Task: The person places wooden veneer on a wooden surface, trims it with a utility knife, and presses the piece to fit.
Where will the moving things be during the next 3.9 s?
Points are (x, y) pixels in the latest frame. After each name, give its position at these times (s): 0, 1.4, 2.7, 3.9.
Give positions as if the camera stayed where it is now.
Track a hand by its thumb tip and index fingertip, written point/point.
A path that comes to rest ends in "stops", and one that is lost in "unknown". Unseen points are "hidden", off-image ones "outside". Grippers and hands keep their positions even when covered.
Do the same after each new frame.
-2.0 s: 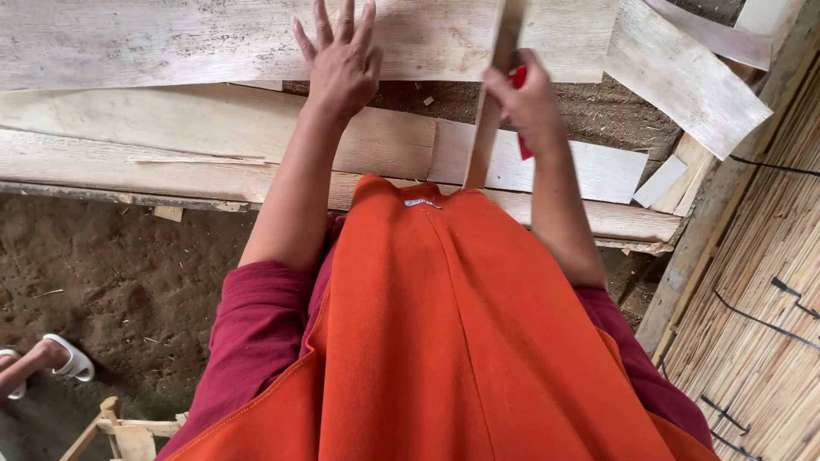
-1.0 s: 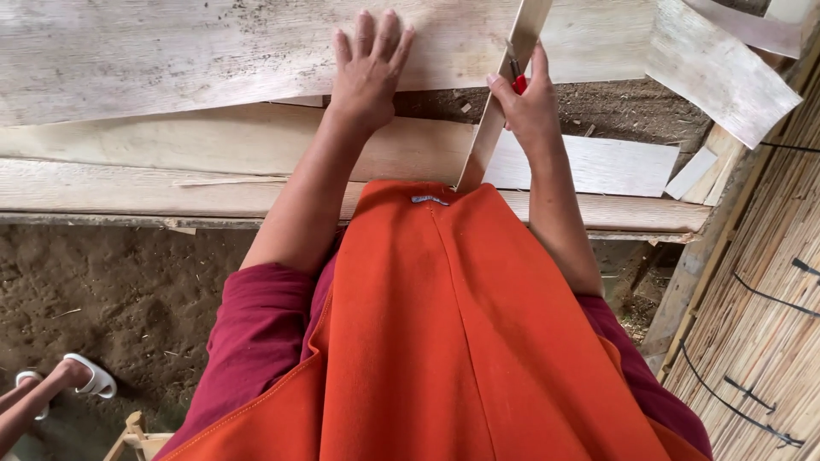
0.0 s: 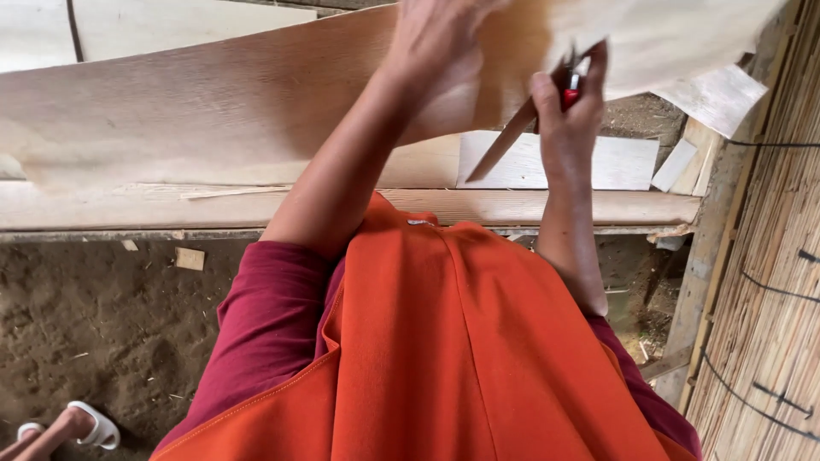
red utility knife: (570, 97) (489, 141) (490, 108) (485, 80)
narrow wooden straightedge: (529, 113) (470, 99) (472, 90) (465, 80)
long veneer sheet: (275, 100) (294, 76) stops
left hand: (453, 32)/(508, 5) (468, 91)/(461, 31) (469, 92)/(469, 29) (462, 89)/(464, 31)
right hand: (541, 76)/(602, 36) (458, 134)/(484, 90) (484, 122)/(488, 101) (475, 33)/(477, 42)

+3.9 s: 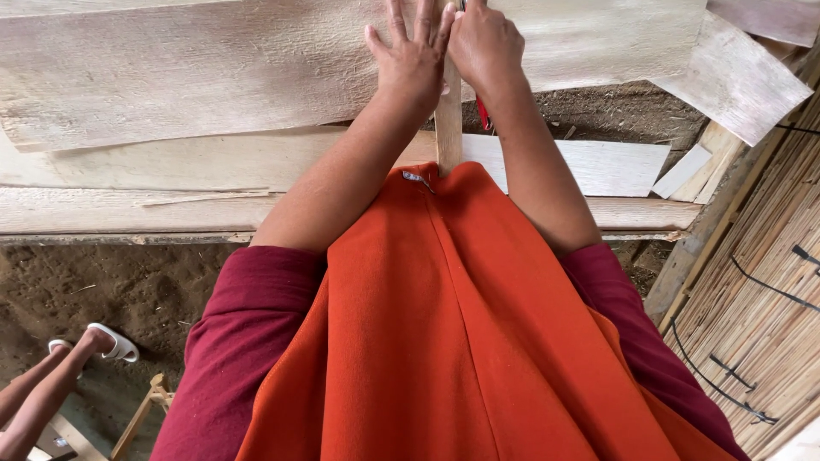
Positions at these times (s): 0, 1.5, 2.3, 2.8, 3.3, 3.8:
red utility knife: (473, 70) (477, 62) (479, 138) (496, 170) (482, 67) (481, 144)
right hand: (463, 12)/(468, 18) (465, 12)/(477, 10) (473, 106)/(475, 102) (484, 129)/(486, 133) (464, 18)/(477, 11) (474, 119)/(476, 114)

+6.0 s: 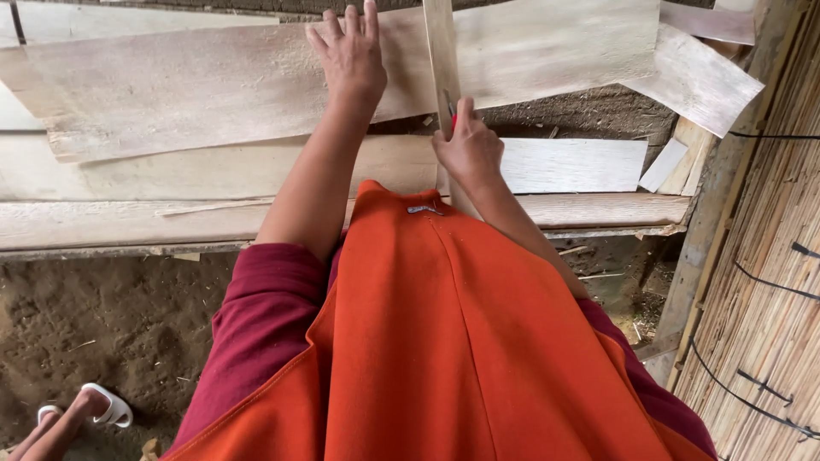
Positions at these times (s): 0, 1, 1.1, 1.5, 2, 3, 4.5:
red utility knife: (455, 125) (461, 153) (464, 151) (502, 145) (568, 159) (547, 105) (527, 124)
narrow wooden straightedge: (446, 92) (461, 108) (467, 103) (512, 108) (592, 115) (583, 111) (583, 111)
long veneer sheet: (243, 82) (235, 93) (234, 94) (204, 139) (258, 163) (294, 158) (294, 158)
short rectangular veneer piece: hidden (513, 75) (513, 75) (513, 75) (513, 75) (513, 75) (465, 45)
right hand: (440, 133)/(461, 114) (443, 142)/(468, 128) (446, 139)/(471, 128) (488, 126)/(519, 115) (567, 143)/(591, 138) (533, 84)/(540, 82) (503, 109)/(511, 110)

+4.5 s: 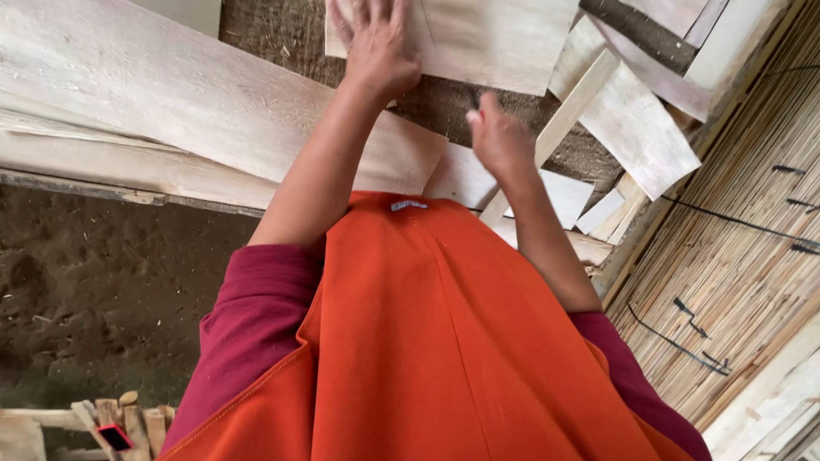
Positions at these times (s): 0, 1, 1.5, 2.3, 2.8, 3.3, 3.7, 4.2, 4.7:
red utility knife: (493, 138) (520, 139) (551, 84) (468, 128) (448, 152) (433, 162) (466, 195) (592, 148) (602, 158)
long veneer sheet: (211, 102) (211, 102) (211, 102) (211, 102) (206, 106) (198, 113) (212, 135) (536, 89) (593, 53)
short rectangular veneer piece: (451, 32) (473, 24) (473, 38) (417, 77) (417, 77) (417, 77) (417, 77) (417, 77) (426, 56)
left hand: (409, 58)/outside (479, 60)/outside (392, 21)/outside (350, 88)/(360, 83) (336, 106)/(343, 91) (338, 100)/(341, 105) (445, 140)/(442, 134) (431, 104)/(445, 100) (417, 115)/(429, 35)
right hand: (473, 114)/(481, 118) (514, 127)/(516, 126) (537, 48)/(566, 50) (444, 129)/(449, 118) (428, 151)/(426, 143) (420, 167)/(407, 160) (436, 167)/(431, 167) (574, 136)/(587, 121) (600, 153)/(611, 143)

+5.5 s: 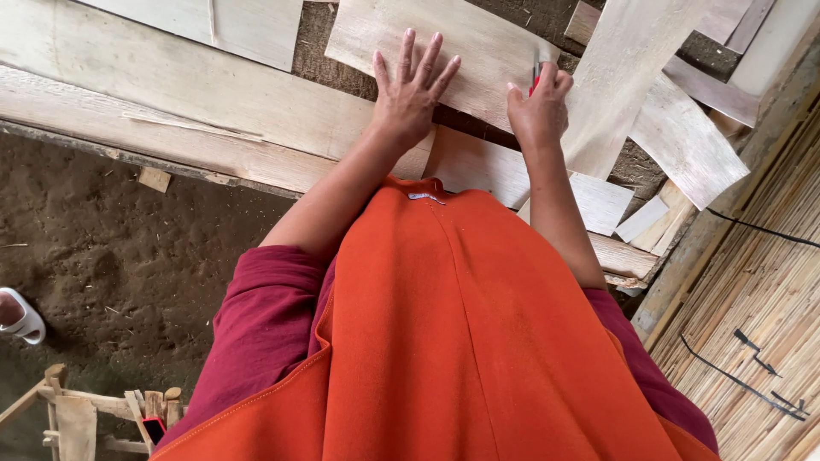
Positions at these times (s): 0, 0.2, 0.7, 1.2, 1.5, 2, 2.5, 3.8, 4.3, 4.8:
red utility knife: (536, 92) (533, 100) (518, 89) (517, 93) (518, 93) (519, 95) (518, 81) (466, 20) stops
short rectangular veneer piece: (442, 54) (437, 58) (412, 55) (410, 54) (410, 55) (411, 55) (409, 58) (380, 47) (378, 51) (378, 54)
left hand: (408, 100)/(460, 56) (415, 107)/(457, 59) (418, 110)/(433, 52) (435, 79)/(422, 18) (433, 78)/(419, 18) (431, 76)/(419, 19) (427, 72)/(419, 20) (421, 66)/(414, 18) stops
right hand: (512, 85)/(542, 69) (513, 82)/(547, 68) (494, 74)/(538, 53) (492, 78)/(528, 63) (493, 78)/(528, 64) (493, 80)/(532, 63) (494, 71)/(523, 57) (439, 11)/(443, 6) (438, 13)/(440, 8) (439, 17)/(441, 12)

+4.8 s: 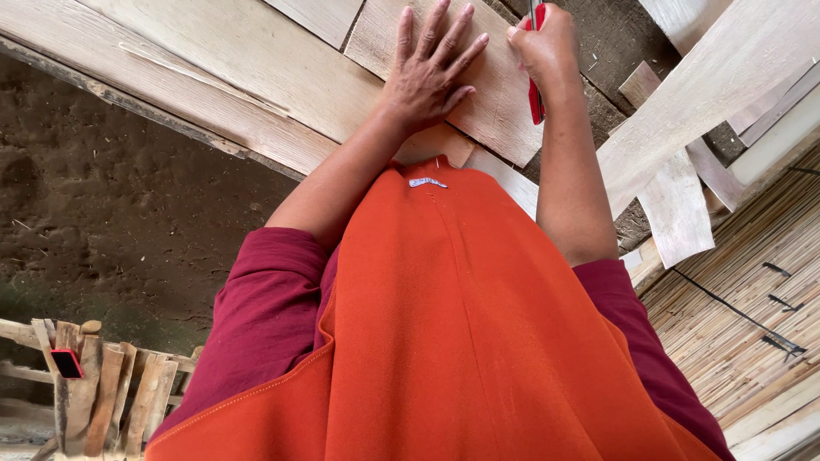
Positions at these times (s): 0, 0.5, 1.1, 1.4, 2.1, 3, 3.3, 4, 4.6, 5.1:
red utility knife: (536, 54) (536, 52) (529, 52) (523, 77) (543, 89) (532, 111) (533, 119) (580, 203) (562, 237) (584, 252)
long veneer sheet: (717, 77) (717, 77) (717, 77) (717, 77) (717, 77) (717, 77) (717, 77) (717, 77) (717, 77) (670, 229)
left hand: (481, 88)/(489, 35) (479, 86)/(488, 33) (474, 89)/(484, 34) (475, 94)/(483, 32) (470, 91)/(483, 31) (473, 91)/(485, 31) (481, 94)/(486, 31) (521, 189)/(523, 179) (550, 200)/(547, 181) (595, 221)/(592, 228)
right hand: (512, 35)/(517, 33) (515, 37)/(516, 31) (508, 30)/(524, 26) (489, 94)/(521, 60) (506, 100)/(548, 68) (512, 112)/(549, 75) (515, 121)/(549, 89) (570, 202)/(584, 205) (543, 221)/(566, 233) (564, 250)/(582, 250)

